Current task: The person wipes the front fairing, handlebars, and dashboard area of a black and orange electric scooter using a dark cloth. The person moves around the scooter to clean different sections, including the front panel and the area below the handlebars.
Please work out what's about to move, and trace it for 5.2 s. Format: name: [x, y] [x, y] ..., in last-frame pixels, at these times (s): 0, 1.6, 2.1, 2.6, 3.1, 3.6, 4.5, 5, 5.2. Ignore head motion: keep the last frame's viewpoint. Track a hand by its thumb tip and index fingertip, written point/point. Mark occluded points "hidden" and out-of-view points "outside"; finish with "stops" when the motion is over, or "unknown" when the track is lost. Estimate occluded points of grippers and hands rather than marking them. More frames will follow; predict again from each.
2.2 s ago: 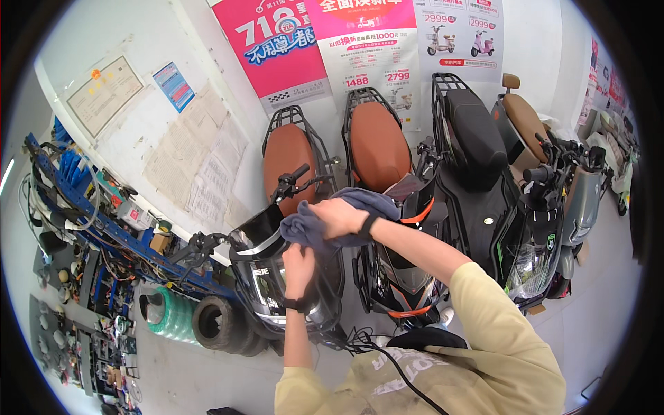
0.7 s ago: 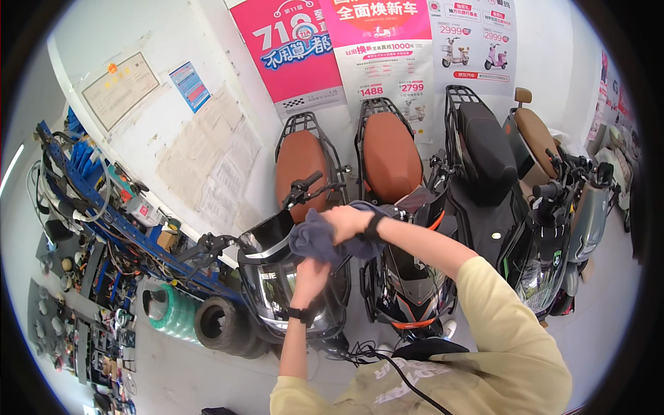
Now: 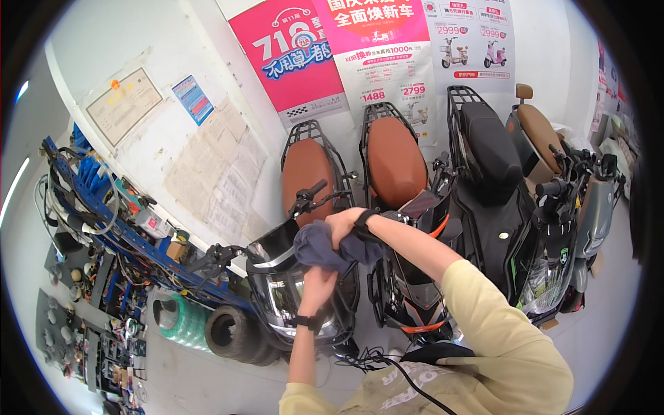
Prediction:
dark blue-gray cloth: [332, 246] [429, 175] [362, 231] [361, 236] [364, 233] [361, 240] [428, 218] [357, 269] [348, 281]
left hand: [334, 273]/[328, 269] [340, 248]/[335, 230] [330, 249]/[333, 241] [334, 246]/[338, 232] [332, 247]/[335, 238] [335, 249]/[337, 230] stops
right hand: [337, 251]/[332, 241] [429, 165]/[420, 160] [364, 236]/[358, 221] [367, 242]/[364, 222] [364, 233]/[361, 220] [368, 248]/[362, 226] [424, 218]/[426, 207] [357, 268]/[356, 255] [356, 283]/[356, 264]

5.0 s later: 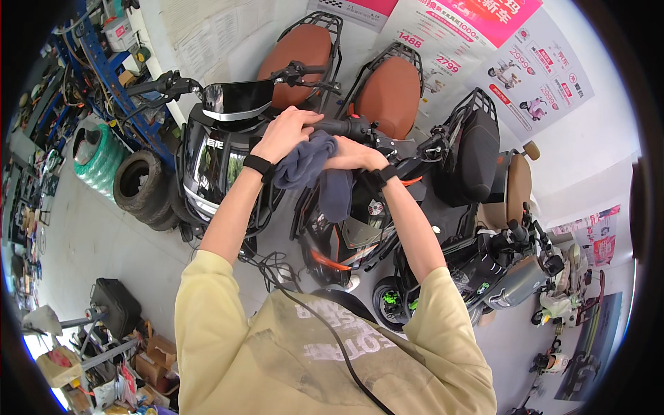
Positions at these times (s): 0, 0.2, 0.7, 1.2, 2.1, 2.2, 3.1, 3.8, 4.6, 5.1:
dark blue-gray cloth: [314, 169] [298, 177] [271, 223] [371, 138] [356, 217] [364, 234] [468, 166] [429, 145] [433, 131] [481, 163]
left hand: [309, 132]/[319, 115] [308, 130]/[320, 116] [309, 130]/[321, 117] [308, 129]/[321, 117] [304, 130]/[318, 115] [304, 130]/[318, 116] [396, 167]/[400, 148] [418, 176]/[426, 164] stops
right hand: [318, 169]/[320, 154] [307, 183]/[315, 164] [288, 234]/[276, 210] [374, 140]/[388, 118] [359, 224]/[371, 202] [366, 238]/[379, 218] [475, 164]/[471, 159] [406, 134]/[410, 135] [447, 129]/[438, 127] [476, 156]/[476, 158]

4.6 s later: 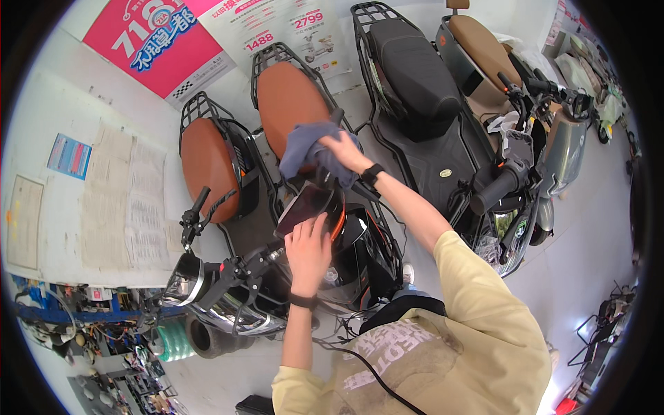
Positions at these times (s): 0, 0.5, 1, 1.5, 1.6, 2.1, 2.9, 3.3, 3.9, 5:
dark blue-gray cloth: [314, 151] [403, 106] [347, 132] [353, 125] [352, 125] [346, 108] [330, 117] [334, 119] [391, 184] [380, 190]
left hand: [328, 234]/[324, 214] [330, 236]/[324, 215] [330, 238]/[324, 216] [331, 239]/[325, 217] [331, 239]/[325, 217] [331, 241]/[325, 216] [332, 240]/[325, 215] [332, 239]/[326, 216] [334, 300]/[337, 292] [292, 358]/[293, 353]
right hand: [322, 134]/[318, 137] [388, 109]/[395, 104] [350, 124]/[354, 122] [358, 117]/[360, 121] [357, 121]/[361, 121] [343, 117]/[343, 115] [326, 110]/[335, 107] [334, 111]/[338, 115] [405, 194]/[410, 179] [375, 199]/[380, 188]

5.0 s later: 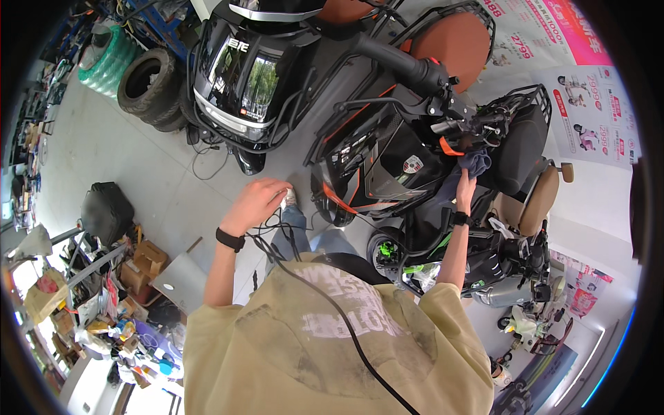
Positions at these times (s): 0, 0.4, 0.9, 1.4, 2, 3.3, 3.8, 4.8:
dark blue-gray cloth: [470, 166] [451, 180] [373, 287] [360, 305] [361, 264] [395, 165] [392, 172] [377, 202]
left hand: [285, 193]/[288, 188] [309, 220]/[312, 214] [346, 286]/[353, 278] [353, 296]/[362, 287] [330, 250]/[345, 252] [399, 142]/[411, 120] [392, 161]/[412, 152] [371, 200]/[374, 184]
right hand: [465, 166]/[466, 164] [446, 187]/[443, 184] [376, 286]/[372, 281] [372, 316]/[372, 303] [383, 275]/[382, 266] [413, 176]/[407, 157] [408, 182]/[405, 169] [393, 206]/[383, 195]

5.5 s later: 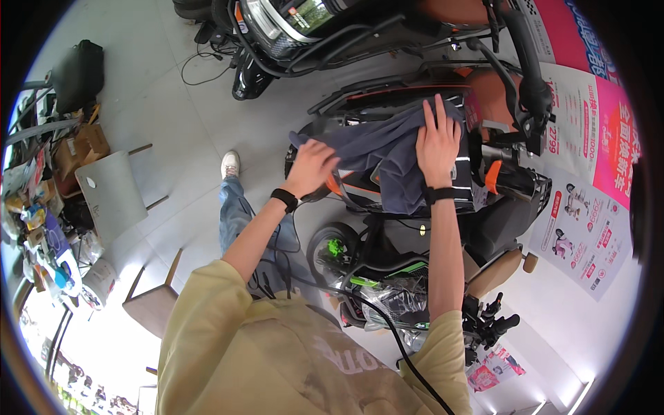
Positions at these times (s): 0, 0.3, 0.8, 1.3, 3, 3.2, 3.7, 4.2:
dark blue-gray cloth: [386, 150] [372, 148] [363, 153] [356, 148] [488, 226] [467, 213] [455, 207] [441, 193]
left hand: [334, 160]/[332, 151] [335, 162]/[333, 159] [347, 188]/[343, 168] [346, 182]/[341, 177] [494, 202]/[510, 201] [477, 195]/[493, 196] [457, 191]/[479, 192] [438, 186]/[462, 196]
right hand: [426, 130]/[428, 106] [398, 104]/[405, 87] [394, 113]/[400, 93] [372, 107]/[381, 93] [489, 211]/[510, 212] [468, 177]/[494, 181] [465, 199]/[477, 196] [436, 192]/[442, 202]

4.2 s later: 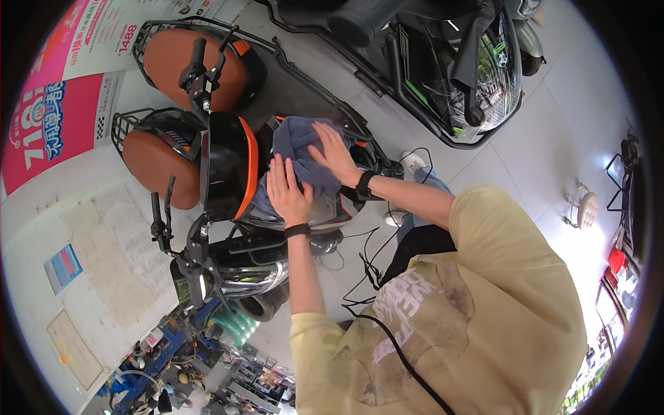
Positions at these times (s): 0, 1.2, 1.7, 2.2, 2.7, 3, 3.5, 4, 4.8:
dark blue-gray cloth: [304, 161] [343, 179] [316, 174] [320, 168] [367, 196] [351, 218] [347, 240] [353, 243] [315, 225]
left hand: [300, 180]/[288, 157] [370, 189]/[376, 172] [305, 203]/[305, 184] [320, 187]/[323, 165] [342, 223]/[338, 211] [315, 279]/[303, 274] [328, 314]/[323, 321] [346, 315]/[335, 315] [275, 278]/[269, 276]
right hand: [310, 149]/[316, 125] [369, 155]/[367, 152] [321, 156]/[318, 133] [329, 163]/[325, 144] [381, 171]/[374, 169] [394, 139]/[390, 132] [373, 120]/[366, 116] [367, 107]/[358, 99] [293, 134]/[285, 125]

